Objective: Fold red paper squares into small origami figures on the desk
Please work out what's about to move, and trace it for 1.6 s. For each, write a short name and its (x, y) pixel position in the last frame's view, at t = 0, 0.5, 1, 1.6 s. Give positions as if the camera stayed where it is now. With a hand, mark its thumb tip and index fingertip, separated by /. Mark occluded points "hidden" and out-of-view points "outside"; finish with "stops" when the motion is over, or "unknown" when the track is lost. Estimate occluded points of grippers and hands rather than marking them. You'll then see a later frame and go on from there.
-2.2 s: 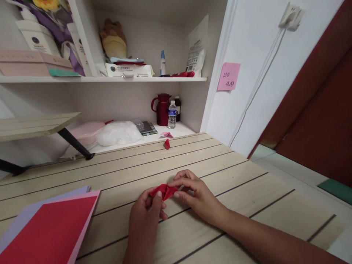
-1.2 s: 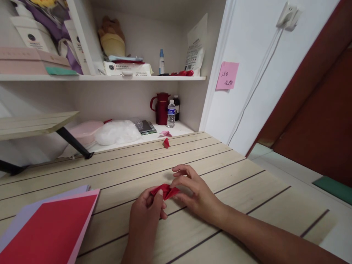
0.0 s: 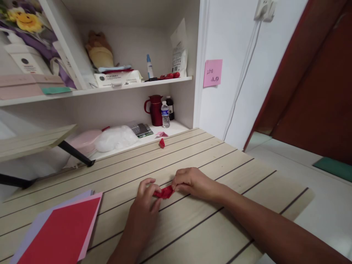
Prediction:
left hand: (155, 198)/(161, 195) (158, 202)/(160, 204) (160, 202)/(160, 209) (156, 199)/(157, 206)

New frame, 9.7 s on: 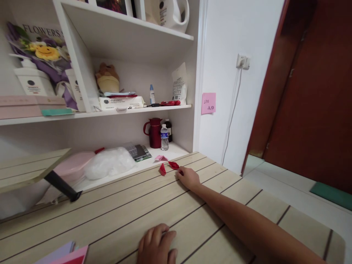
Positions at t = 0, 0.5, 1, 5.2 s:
red paper square: (73, 261) (73, 261) (73, 261) outside

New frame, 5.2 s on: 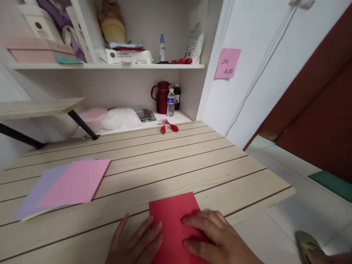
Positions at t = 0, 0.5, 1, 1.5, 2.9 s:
red paper square: (176, 226) (174, 220) (176, 212) (177, 217) (178, 219)
right hand: (196, 257)/(185, 245) (196, 211)/(200, 220) (196, 205)/(199, 210) (191, 205)/(195, 209) (191, 208)/(200, 210)

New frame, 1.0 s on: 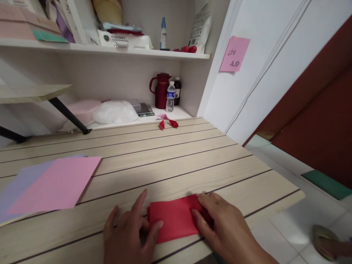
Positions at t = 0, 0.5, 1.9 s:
red paper square: (175, 219) (175, 225) (177, 227)
left hand: (157, 218)/(147, 192) (156, 220)/(142, 191) (150, 223)/(153, 197)

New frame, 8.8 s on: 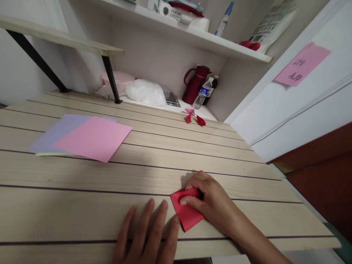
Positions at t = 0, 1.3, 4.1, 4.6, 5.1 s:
red paper square: (187, 210) (187, 203) (190, 222) (209, 217) (187, 212)
left hand: (170, 241)/(177, 221) (155, 244)/(180, 213) unknown
right hand: (181, 199)/(189, 199) (190, 259)/(185, 223) (193, 232)/(199, 217) (217, 210)/(218, 220) (189, 217)/(181, 214)

